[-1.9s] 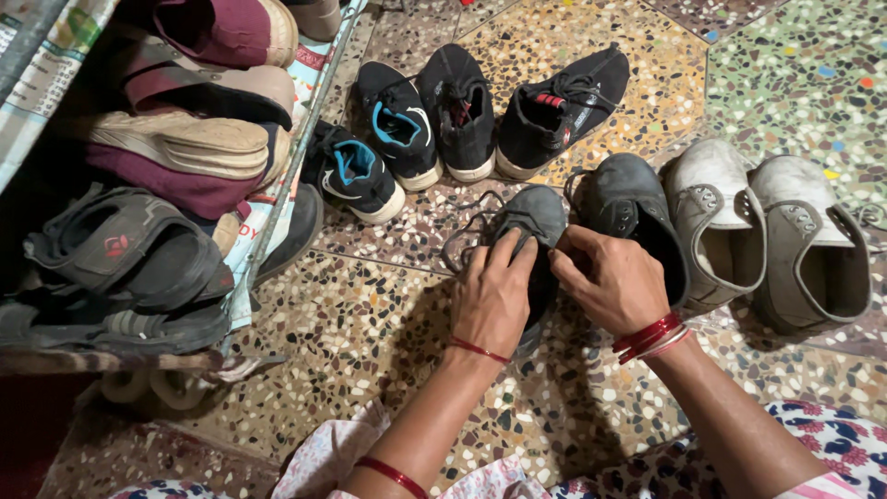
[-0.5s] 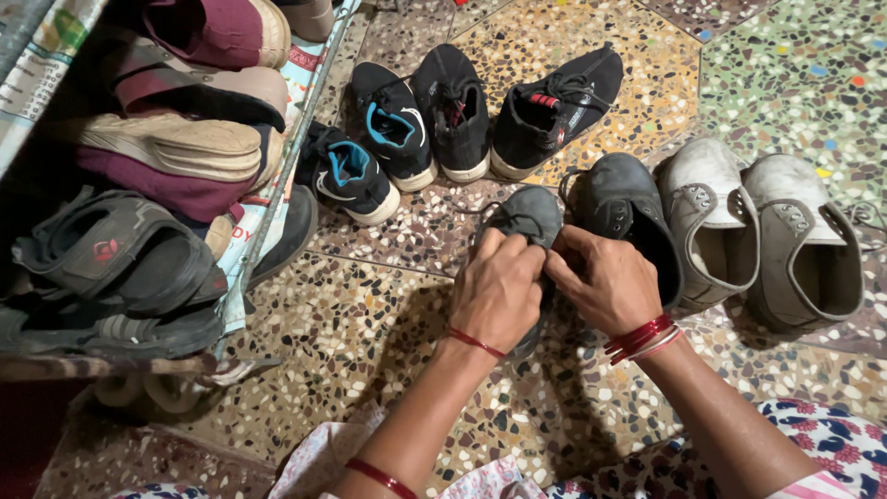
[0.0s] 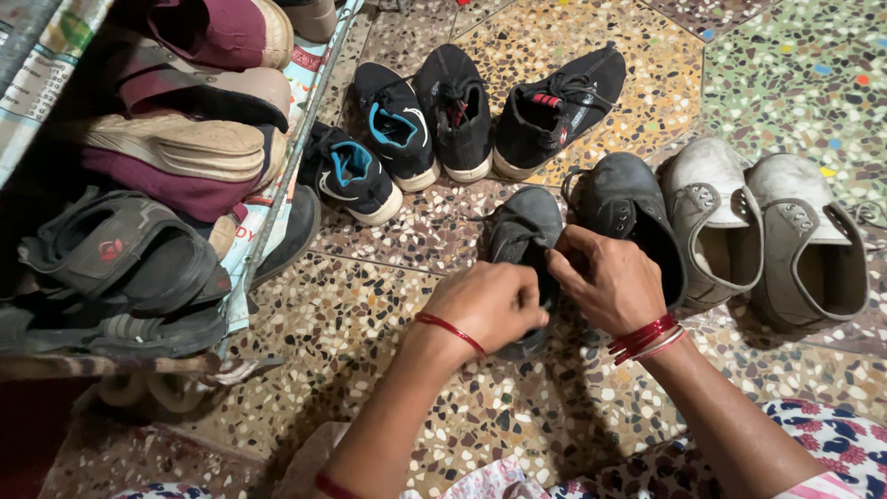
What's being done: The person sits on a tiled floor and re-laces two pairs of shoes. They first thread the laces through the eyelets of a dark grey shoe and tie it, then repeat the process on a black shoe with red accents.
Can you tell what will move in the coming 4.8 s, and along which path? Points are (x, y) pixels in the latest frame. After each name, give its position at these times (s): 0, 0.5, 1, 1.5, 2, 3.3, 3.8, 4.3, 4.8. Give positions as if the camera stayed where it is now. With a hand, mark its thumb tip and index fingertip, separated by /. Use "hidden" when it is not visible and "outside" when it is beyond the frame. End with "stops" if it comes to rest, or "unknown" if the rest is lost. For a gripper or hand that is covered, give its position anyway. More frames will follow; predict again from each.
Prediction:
left hand: (541, 320)/(524, 312) (536, 286)/(523, 269) (514, 281)/(502, 260) (510, 284)/(500, 286) (505, 297)/(490, 293) (502, 278)/(483, 279) (503, 274)/(490, 257) (507, 274)/(492, 276) (499, 311)/(484, 304)

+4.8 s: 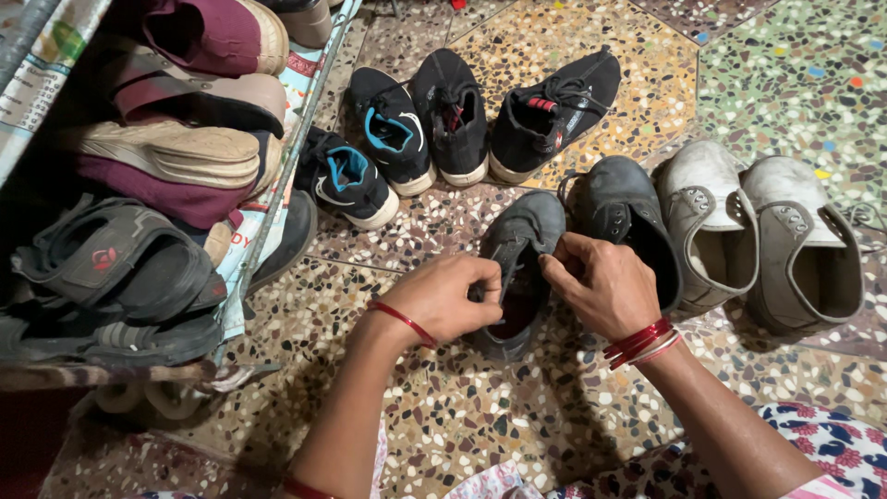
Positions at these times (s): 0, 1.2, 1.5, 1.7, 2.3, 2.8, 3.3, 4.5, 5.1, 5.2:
dark grey shoe: (518, 273) (524, 274) (528, 274) (527, 256) (527, 266) (527, 278) (523, 275) (520, 275) (522, 270) (526, 268)
dark grey shoelace: (503, 256) (509, 245) (511, 237) (511, 242) (510, 246) (517, 239) (518, 240) (510, 255) (514, 254) (517, 246)
left hand: (496, 314)/(481, 306) (519, 293)/(510, 290) (530, 294)/(524, 280) (527, 284)/(533, 284) (523, 308)/(520, 305) (531, 267)/(516, 266) (511, 273)/(509, 232) (507, 267)/(509, 249) (498, 266)/(514, 259) (507, 260)/(514, 249)

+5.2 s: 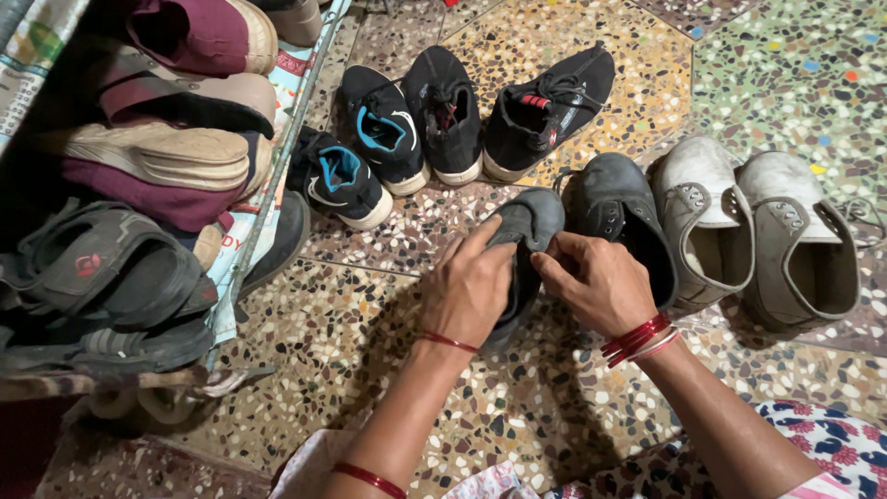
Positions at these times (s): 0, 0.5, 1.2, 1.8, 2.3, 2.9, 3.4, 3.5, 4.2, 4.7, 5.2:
dark grey shoelace: (513, 244) (524, 257) (490, 265) (518, 241) (519, 243) (446, 262) (466, 272) (493, 283) (462, 259) (462, 226) hidden
left hand: (503, 258)/(510, 248) (522, 270)/(511, 277) (461, 212)/(457, 218) (518, 266)/(520, 251) (510, 266)/(512, 261) (435, 213)/(442, 229) (440, 203)/(453, 234) (469, 218)/(478, 241) (462, 246)/(463, 237) (477, 222)/(473, 207) (495, 201)/(491, 215)
right hand: (535, 258)/(561, 273) (539, 255)/(557, 269) (535, 257)/(559, 274) (542, 260)/(555, 266) (542, 256)/(557, 266) (546, 250)/(557, 250) (502, 329)/(505, 299) (511, 307)/(514, 301) (551, 270)/(556, 255) (559, 277)/(577, 252) (573, 283)/(585, 257)

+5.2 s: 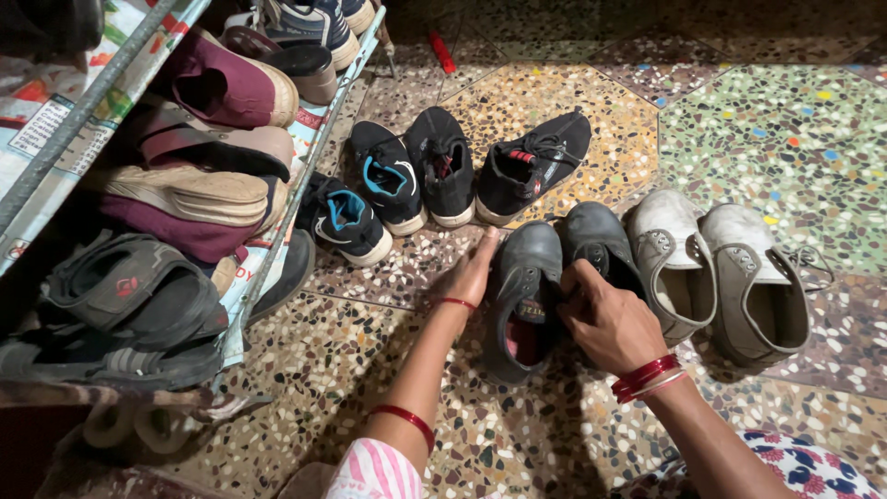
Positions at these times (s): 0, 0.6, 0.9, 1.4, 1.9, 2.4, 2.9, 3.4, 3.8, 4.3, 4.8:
dark grey shoe: (524, 299) (521, 302) (520, 303) (539, 287) (588, 267) (591, 261) (594, 270) stops
dark grey shoe: (603, 263) (603, 263) (603, 263) (615, 277) (661, 267) (669, 251) (665, 284) stops
white and grey shoe: (674, 265) (674, 265) (674, 265) (683, 246) (736, 260) (749, 281) (747, 304) stops
white and grey shoe: (755, 283) (755, 283) (755, 283) (755, 283) (821, 295) (821, 314) (820, 338) stops
black sneaker with red accents: (531, 168) (531, 168) (531, 168) (531, 168) (531, 168) (531, 168) (531, 168) (524, 180) (507, 289) (494, 357) (483, 375)
black shoelace: (546, 151) (546, 151) (546, 151) (546, 151) (546, 151) (546, 151) (546, 151) (540, 169) (524, 274) (502, 332) (492, 344)
left hand: (489, 233)/(484, 247) (473, 230)/(471, 249) (519, 308)/(486, 263) (528, 276)/(502, 246) (584, 257)/(550, 226) (590, 265)/(554, 227) (548, 270)/(542, 250) (508, 223)/(510, 215) (502, 326)/(512, 321) (482, 317)/(479, 308) (477, 313)/(472, 312)
right hand: (561, 310)/(572, 286) (555, 312)/(569, 293) (588, 300)/(591, 274) (658, 300)/(634, 256) (699, 281)/(676, 250) (618, 285)/(616, 260) (570, 306)/(563, 279) (558, 323)/(548, 308) (536, 346)/(530, 322) (518, 353)/(516, 337) (515, 368)/(507, 342)

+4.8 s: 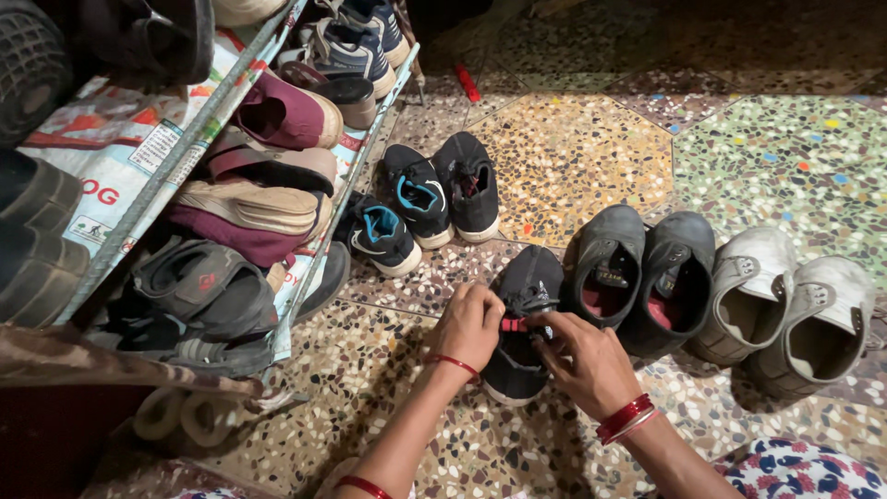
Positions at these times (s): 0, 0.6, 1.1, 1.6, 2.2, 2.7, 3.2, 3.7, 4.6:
black shoelace: (527, 304) (511, 303) (524, 297) (499, 291) (529, 301) (527, 298) (520, 306) (524, 314) (525, 305)
left hand: (500, 301)/(495, 301) (475, 280)/(475, 277) (509, 303)/(502, 298) (495, 287)/(494, 287) (502, 309)/(497, 286) (504, 312)/(502, 305) (513, 314)/(502, 312) (513, 307)/(507, 304) (515, 301)/(509, 300)
right hand: (537, 346)/(530, 324) (538, 348)/(530, 324) (538, 347)/(531, 318) (540, 344)/(529, 316) (533, 322)/(539, 313) (538, 323)/(545, 284) (522, 322)/(535, 306) (532, 312)/(528, 309) (541, 311)/(536, 315)

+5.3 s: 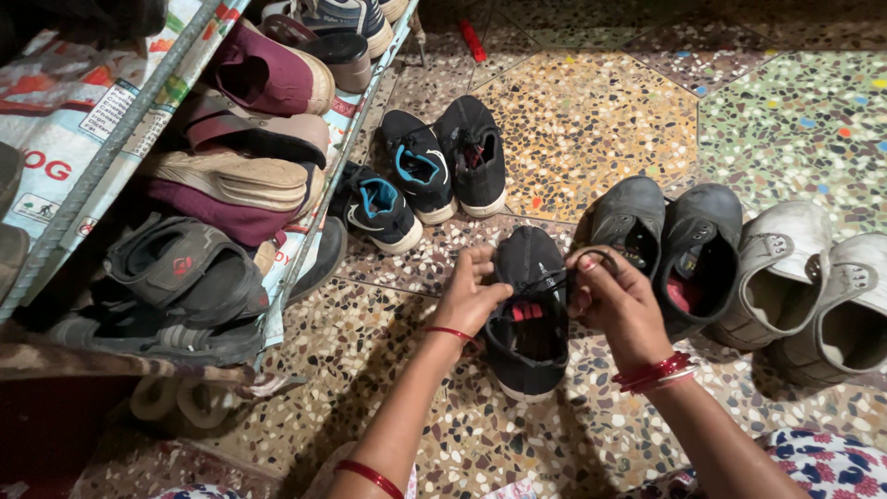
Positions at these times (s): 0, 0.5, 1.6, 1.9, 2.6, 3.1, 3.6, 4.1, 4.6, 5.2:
black shoelace: (541, 283) (545, 274) (526, 272) (528, 286) (509, 274) (495, 268) (460, 257) (459, 257) (461, 256) (473, 256)
left hand: (508, 287)/(491, 252) (529, 296)/(517, 291) (520, 322)/(512, 306) (510, 291)/(502, 288) (506, 239)/(497, 220) (469, 234)/(409, 182) (513, 306)/(510, 294) (508, 293)/(509, 289) (518, 287)/(511, 288) (529, 297)/(517, 286)
right hand: (588, 262)/(574, 264) (588, 264)/(579, 247) (557, 297)/(556, 282) (584, 280)/(581, 259) (580, 279)/(589, 242) (554, 297)/(552, 284) (563, 330)/(543, 316) (546, 302)/(553, 293) (546, 298)/(552, 285) (542, 297)/(545, 287)

